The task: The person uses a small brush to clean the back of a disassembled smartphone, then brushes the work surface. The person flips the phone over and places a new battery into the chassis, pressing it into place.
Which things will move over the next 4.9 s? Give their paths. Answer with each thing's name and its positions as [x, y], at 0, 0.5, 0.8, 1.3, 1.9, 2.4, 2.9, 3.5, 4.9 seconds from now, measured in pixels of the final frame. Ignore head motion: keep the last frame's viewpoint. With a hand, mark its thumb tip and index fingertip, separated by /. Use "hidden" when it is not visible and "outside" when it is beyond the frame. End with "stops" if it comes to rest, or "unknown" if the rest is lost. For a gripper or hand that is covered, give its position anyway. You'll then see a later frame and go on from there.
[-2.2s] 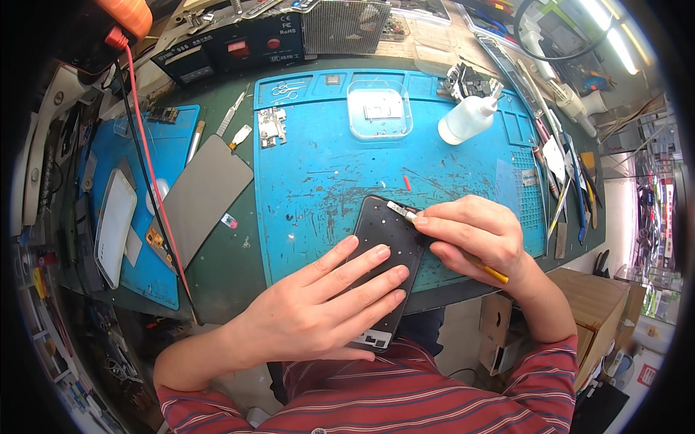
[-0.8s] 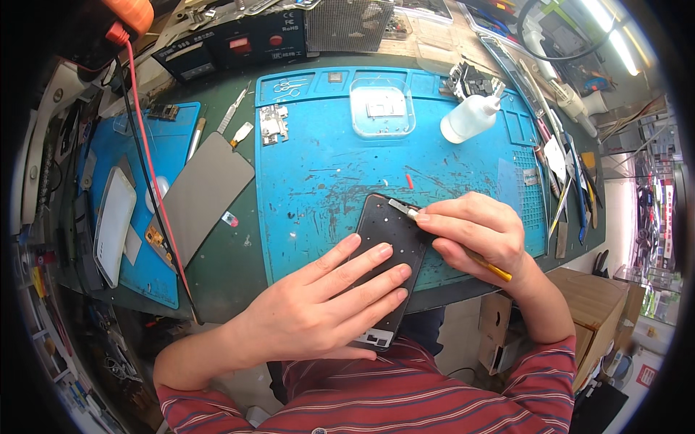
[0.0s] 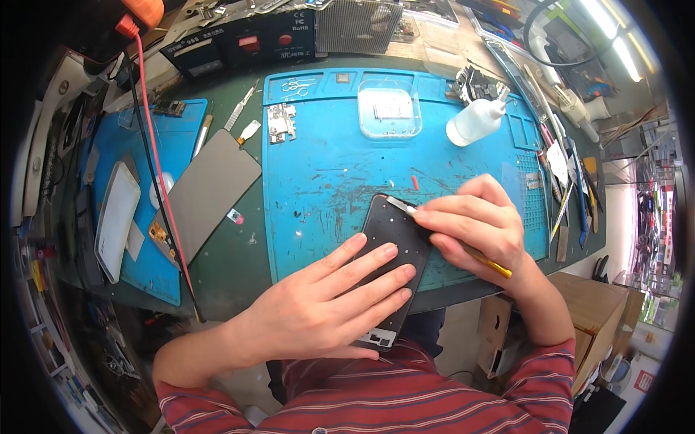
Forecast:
disassembled black smartphone: [391, 271] [390, 270] [387, 268] [386, 269] [368, 266] [356, 254] [359, 260] [359, 296] [204, 299]
yellow-handled craft knife: [452, 235] [448, 232] [445, 226] [445, 208] [533, 263] [553, 226] stops
small blue brush: hidden hidden hidden hidden [603, 200] [584, 176] [602, 288] [591, 313] [543, 289]
left hand: [372, 352]/[400, 293] [372, 351]/[400, 293] [372, 350]/[400, 291] [370, 348]/[401, 289] [353, 342]/[389, 285] [356, 285]/[329, 189] [376, 240]/[376, 213] [381, 280]/[375, 197] [132, 272]/[156, 196]
right hand: [429, 235]/[418, 214] [424, 231]/[412, 211] [420, 228]/[404, 206] [404, 229]/[398, 185] [492, 219]/[497, 209] [567, 186]/[577, 170] [531, 259]/[553, 232] [489, 281]/[510, 249] [497, 279]/[495, 253]

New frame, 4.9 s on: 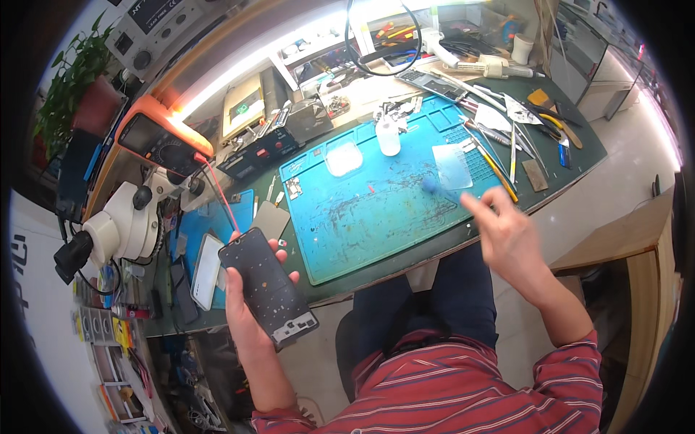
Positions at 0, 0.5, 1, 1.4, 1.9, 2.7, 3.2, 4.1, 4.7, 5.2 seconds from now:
disassembled black smartphone: [266, 288] [270, 291] [274, 294] [272, 302] [260, 307] [256, 314] [252, 323] [281, 311] [272, 312] [241, 311]
small blue brush: [462, 202] [450, 187] [424, 175] [382, 180] [388, 185] [291, 189] [398, 176] [257, 305] [290, 305] [307, 345]
left hand: [224, 266]/[236, 234] [225, 271]/[239, 239] [231, 276]/[246, 247] [228, 285]/[248, 254] [214, 292]/[234, 259] [208, 302]/[227, 267] [205, 314]/[222, 280] [228, 292]/[250, 259] [219, 294]/[241, 259] [191, 316]/[196, 270]
right hand: [481, 233]/[461, 211] [462, 211]/[470, 202] [443, 191]/[449, 180] [409, 187]/[406, 174] [410, 195]/[402, 183] [319, 201]/[328, 194] [433, 186]/[416, 172] [340, 286]/[300, 281] [374, 297]/[335, 300] [374, 337]/[335, 340]

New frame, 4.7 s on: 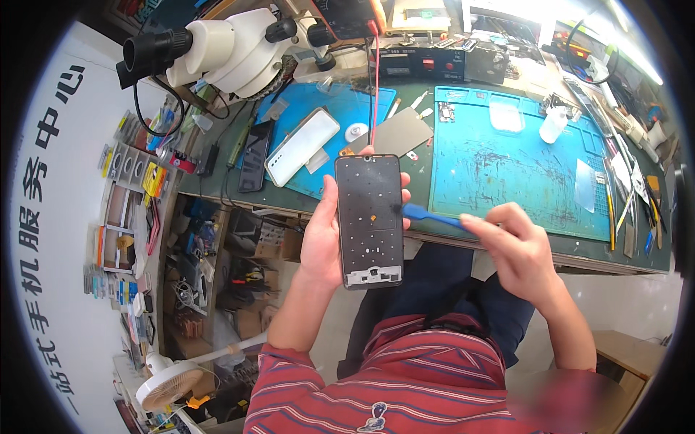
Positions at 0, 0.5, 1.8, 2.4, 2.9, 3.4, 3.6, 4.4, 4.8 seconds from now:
disassembled black smartphone: [369, 221] [342, 203] [361, 214] [426, 271] [418, 261] [418, 268] [419, 269] [438, 248] [500, 196]
small blue brush: [456, 222] [437, 276] [479, 230] [466, 261] [502, 230] [504, 226] [485, 245] [605, 193] [602, 197]
left hand: [317, 174]/[364, 149] [274, 182]/[310, 134] [298, 179]/[338, 141] [404, 216]/[447, 211] [387, 205]/[437, 196] [391, 213]/[438, 204] [391, 208]/[436, 201] [396, 185]/[426, 169] [436, 176]/[444, 169]
right hand: [480, 260]/[455, 242] [452, 299]/[426, 284] [491, 268]/[478, 241] [506, 262]/[494, 236] [515, 260]/[512, 232] [516, 265]/[507, 232] [511, 270]/[502, 240] [602, 223]/[606, 198] [536, 219]/[545, 188]

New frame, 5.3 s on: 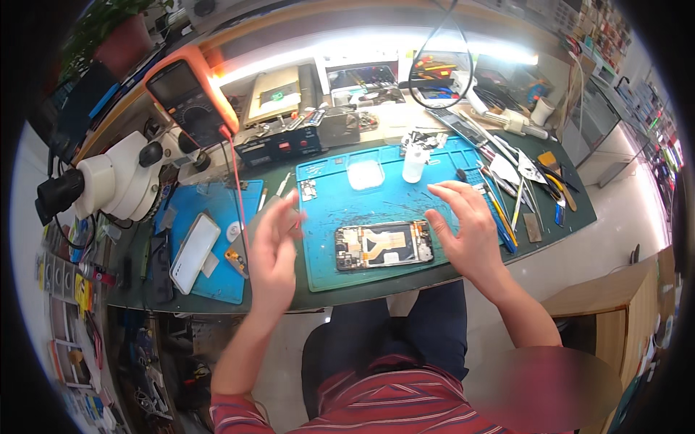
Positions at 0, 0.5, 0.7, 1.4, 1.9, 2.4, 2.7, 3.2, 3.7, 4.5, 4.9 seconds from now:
phone battery with green tab: [278, 95] [271, 97] [274, 99] [389, 221] [410, 209] [405, 217] [405, 217] [402, 215] [405, 229] [396, 242] [391, 248]
left hand: [286, 231]/[291, 196] [285, 102]/[269, 79] [288, 108]/[267, 83] [388, 228]/[393, 191] [386, 291]/[387, 262] [404, 270]/[402, 265] [400, 267]/[398, 263] [400, 276]/[398, 261] [390, 284]/[393, 258] [352, 281]/[349, 255] [358, 281]/[352, 249]
right hand: [429, 214]/[434, 189] [457, 228]/[460, 200] [461, 224]/[463, 197] [425, 236]/[419, 202] [433, 207]/[427, 197] [427, 216]/[422, 207] [428, 216]/[422, 207] [427, 215]/[421, 206] [427, 221]/[419, 211] [412, 228]/[403, 221] [407, 232]/[398, 226]

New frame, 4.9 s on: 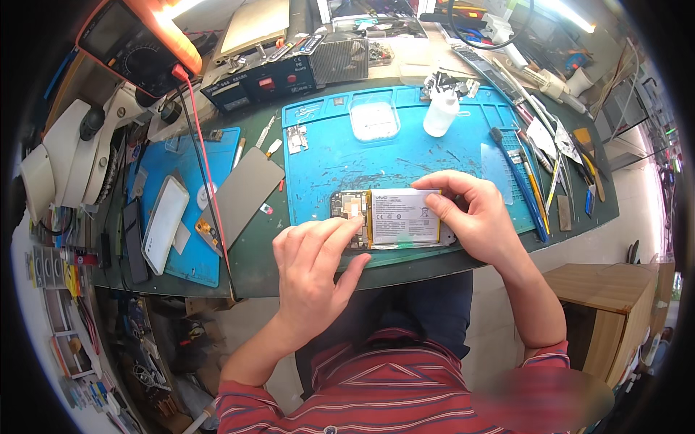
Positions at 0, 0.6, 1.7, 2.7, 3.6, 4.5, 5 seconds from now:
phone battery with green tab: [404, 217] [404, 220] [402, 232] [402, 228] [401, 227] stops
left hand: [360, 258]/[356, 221] [362, 253]/[344, 185] [381, 210]/[387, 195] [379, 203]/[394, 199] [380, 206]/[394, 197] [381, 215]/[400, 187] [382, 214]/[388, 182]
right hand: [426, 201]/[415, 191] [430, 208]/[418, 193] [430, 236]/[427, 209] [430, 233]/[425, 199] [428, 236]/[421, 208] [408, 267]/[425, 222] [403, 271]/[422, 225]

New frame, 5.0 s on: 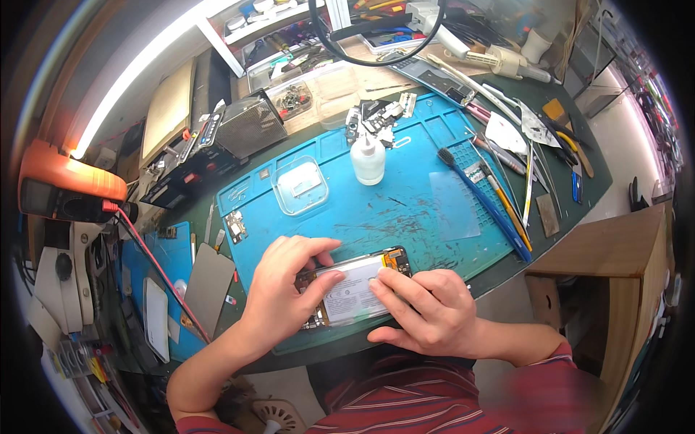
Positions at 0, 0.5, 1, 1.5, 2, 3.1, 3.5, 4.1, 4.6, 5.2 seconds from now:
disassembled black smartphone: [351, 290] [352, 288] [350, 290] [337, 294] stops
left hand: [339, 278]/[335, 246] [337, 279]/[336, 248] [317, 264]/[332, 242] [326, 336]/[301, 270] [328, 336]/[330, 292] [351, 322]/[350, 261] [349, 321]/[353, 256] [346, 316]/[340, 258] [356, 341]/[352, 319] [359, 339]/[351, 304]
right hand: [371, 330]/[380, 282] [372, 329]/[380, 285] [377, 323]/[383, 280] [391, 309]/[392, 277] [380, 324]/[382, 283] [377, 314]/[364, 257] [373, 311]/[363, 255] [370, 307]/[359, 251] [387, 338]/[368, 310] [386, 337]/[369, 303]

